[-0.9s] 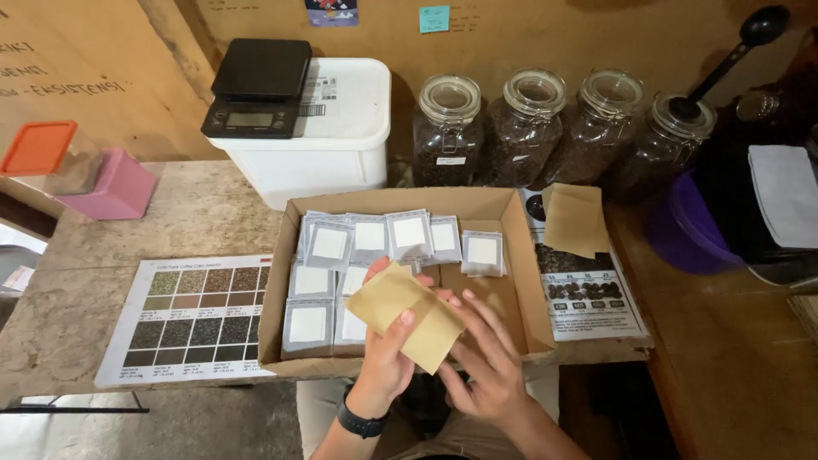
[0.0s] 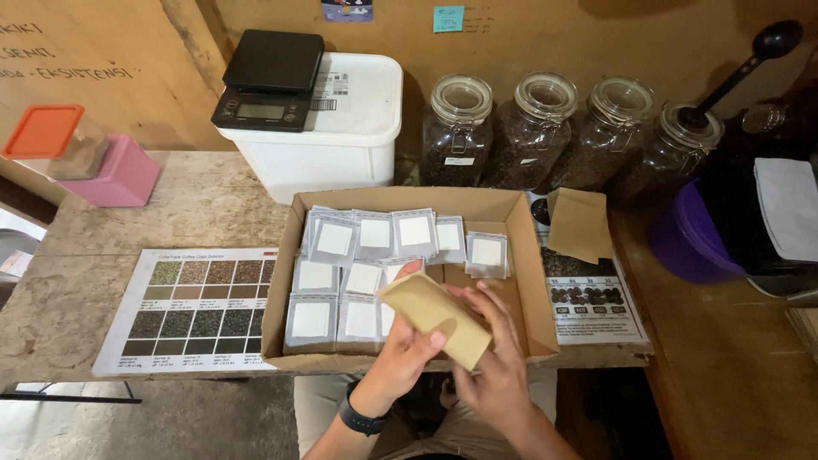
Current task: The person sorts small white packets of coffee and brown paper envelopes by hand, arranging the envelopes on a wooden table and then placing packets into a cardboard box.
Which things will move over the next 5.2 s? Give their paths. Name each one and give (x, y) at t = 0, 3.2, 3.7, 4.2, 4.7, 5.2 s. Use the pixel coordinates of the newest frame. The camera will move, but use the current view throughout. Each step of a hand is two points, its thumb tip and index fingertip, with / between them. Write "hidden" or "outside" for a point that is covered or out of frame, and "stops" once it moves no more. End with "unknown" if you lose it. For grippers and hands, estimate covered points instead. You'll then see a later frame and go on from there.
brown paper envelope: (436, 319) outside hidden hidden hidden hidden
brown paper envelope: (579, 225) (579, 225) (579, 225) (579, 225) (581, 224) (578, 252)
right hand: (453, 343)/(456, 313) outside unknown

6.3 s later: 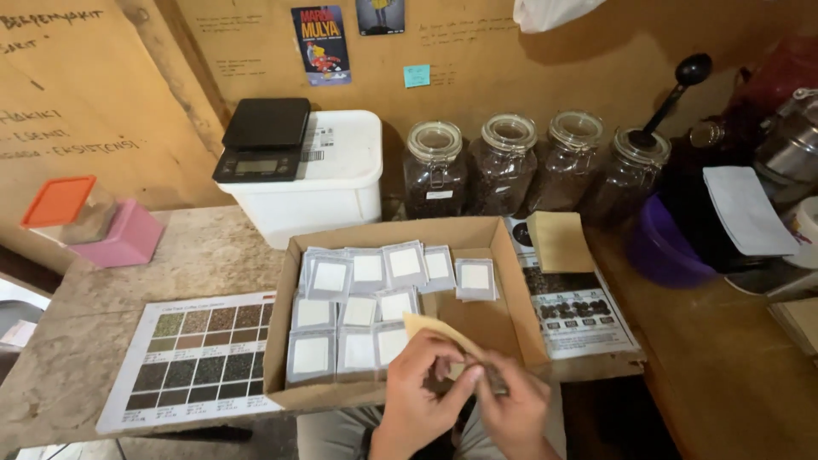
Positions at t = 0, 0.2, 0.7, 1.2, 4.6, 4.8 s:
brown paper envelope: (444, 337) (436, 345) (443, 391) (429, 363) (414, 321) (433, 328)
left hand: (472, 361)/(456, 362) (470, 393)/(450, 388) outside/(461, 458) (472, 407)/(460, 416) (389, 300)/(372, 254) (395, 301)/(382, 257)
right hand: (478, 368)/(480, 350) (459, 402)/(455, 372) outside/(456, 427) (466, 419)/(444, 396) unknown

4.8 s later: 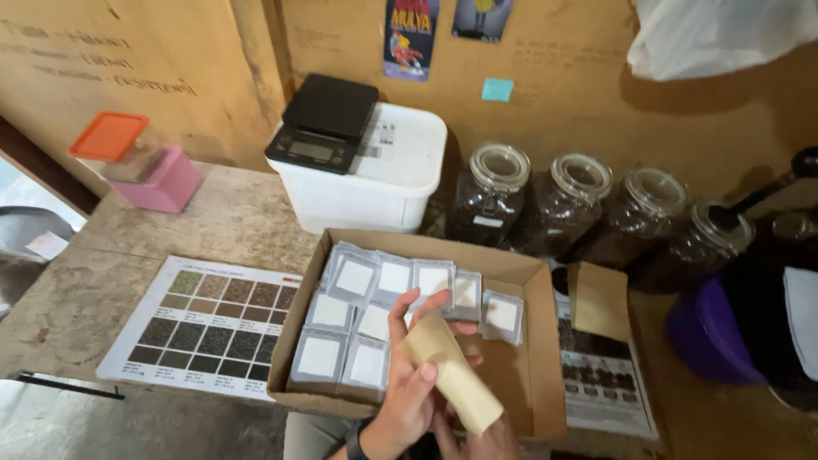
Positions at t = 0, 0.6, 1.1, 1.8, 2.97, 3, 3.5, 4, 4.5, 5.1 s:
brown paper envelope: (452, 374) (388, 346) (382, 346) (379, 340) (372, 340) (372, 340) (376, 342) (388, 344) (412, 355) (459, 396)
small white coffee packet: (501, 314) (501, 314) (495, 319) (493, 338) (408, 379) (407, 379) (397, 375) hidden hidden hidden
left hand: (434, 366)/(424, 298) (355, 316)/(378, 313) (348, 316)/(374, 312) (342, 317)/(368, 310) (343, 323)/(366, 305) (344, 324)/(366, 305) (352, 320)/(379, 306) (355, 322)/(387, 307) (376, 347)/(416, 323) (435, 375)/(436, 367)
right hand: (437, 419)/(448, 410) (498, 352)/(490, 335) (521, 330)/(502, 330) (525, 339)/(516, 342) (420, 386)/(412, 373) (416, 384)/(410, 372) (415, 380)/(408, 371) (396, 399)/(402, 364) (427, 403)/(425, 372) outside

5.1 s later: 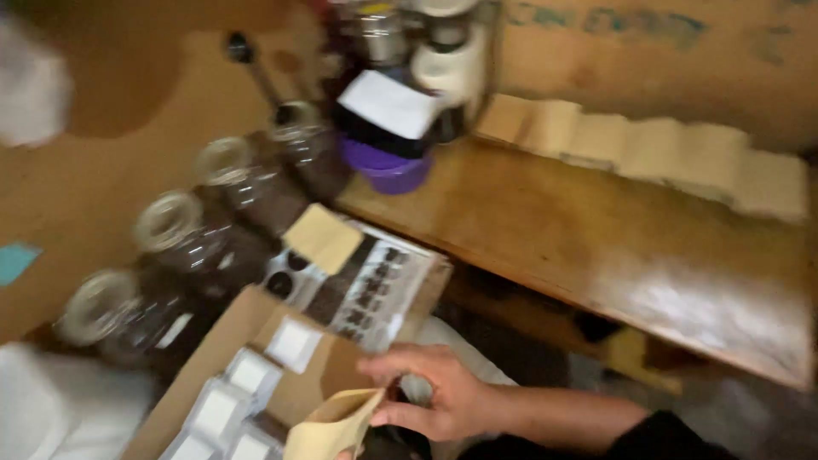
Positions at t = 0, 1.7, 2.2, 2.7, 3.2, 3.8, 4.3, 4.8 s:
brown paper envelope: (332, 428) (789, 178) hidden hidden hidden hidden hidden hidden
brown paper envelope: (322, 238) (322, 238) (322, 238) (321, 237) (273, 307) outside outside outside
left hand: (352, 402)/(346, 397) (364, 419)/(374, 413) outside outside outside outside outside outside
right hand: (374, 420)/(359, 361) (815, 170)/outside (394, 266)/(392, 262) (363, 258)/(336, 258) (306, 278)/(305, 271) (283, 434)/(284, 417) outside outside

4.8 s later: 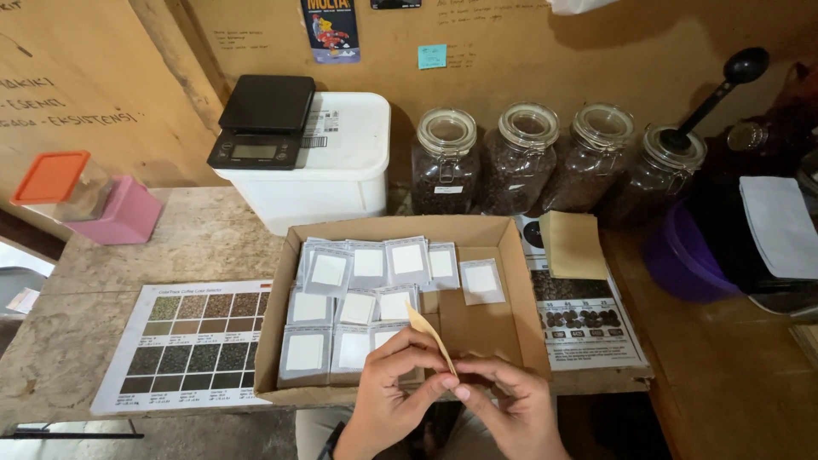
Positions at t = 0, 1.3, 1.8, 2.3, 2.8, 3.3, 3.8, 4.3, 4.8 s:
brown paper envelope: (432, 340) (425, 338) (385, 372) (399, 366) (420, 357) (342, 334) (347, 327) (352, 327) (344, 325)
small white coffee packet: (482, 280) (482, 280) (482, 280) (482, 280) (482, 280) (482, 280) (478, 272) (494, 260) (399, 339)
left hand: (454, 374)/(452, 373) (422, 374)/(408, 323) (349, 350)/(361, 291) (357, 356)/(391, 294) (382, 364)/(383, 296) (305, 317)/(330, 307) (299, 312)/(340, 300) (302, 312)/(340, 300) (299, 316)/(330, 311)
right hand: (456, 389)/(454, 370) (472, 366)/(468, 377) (426, 404)/(412, 400) (435, 417)/(425, 388) (421, 405)/(426, 352) (476, 330)/(460, 323) (475, 295)/(475, 294) (511, 260)/(496, 252) (391, 349)/(391, 341)

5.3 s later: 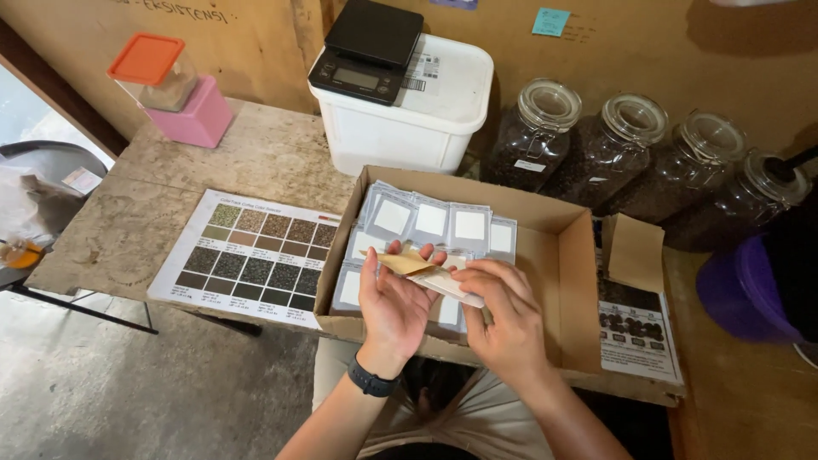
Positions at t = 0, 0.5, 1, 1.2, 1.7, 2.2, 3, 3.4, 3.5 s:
brown paper envelope: (406, 264) (406, 265) (411, 265) (411, 266) (412, 266) (415, 269) (420, 279) (423, 281) (445, 283)
small white coffee packet: (450, 285) (446, 285) (441, 282) (436, 286) (432, 288) hidden hidden hidden hidden
left hand: (373, 250)/(400, 245) (376, 254)/(398, 243) (376, 251)/(403, 242) (376, 254)/(402, 244) (376, 253)/(403, 241) (382, 255)/(414, 237) (390, 262)/(425, 237) (394, 268)/(426, 240) (400, 272)/(446, 248)
right hand: (472, 290)/(462, 289) (464, 290)/(457, 286) (458, 291)/(457, 285) (453, 291)/(443, 281) (440, 306)/(442, 283) (435, 306)/(426, 291) (453, 305)/(444, 297) (455, 312)/(446, 303) (486, 320)/(473, 322)

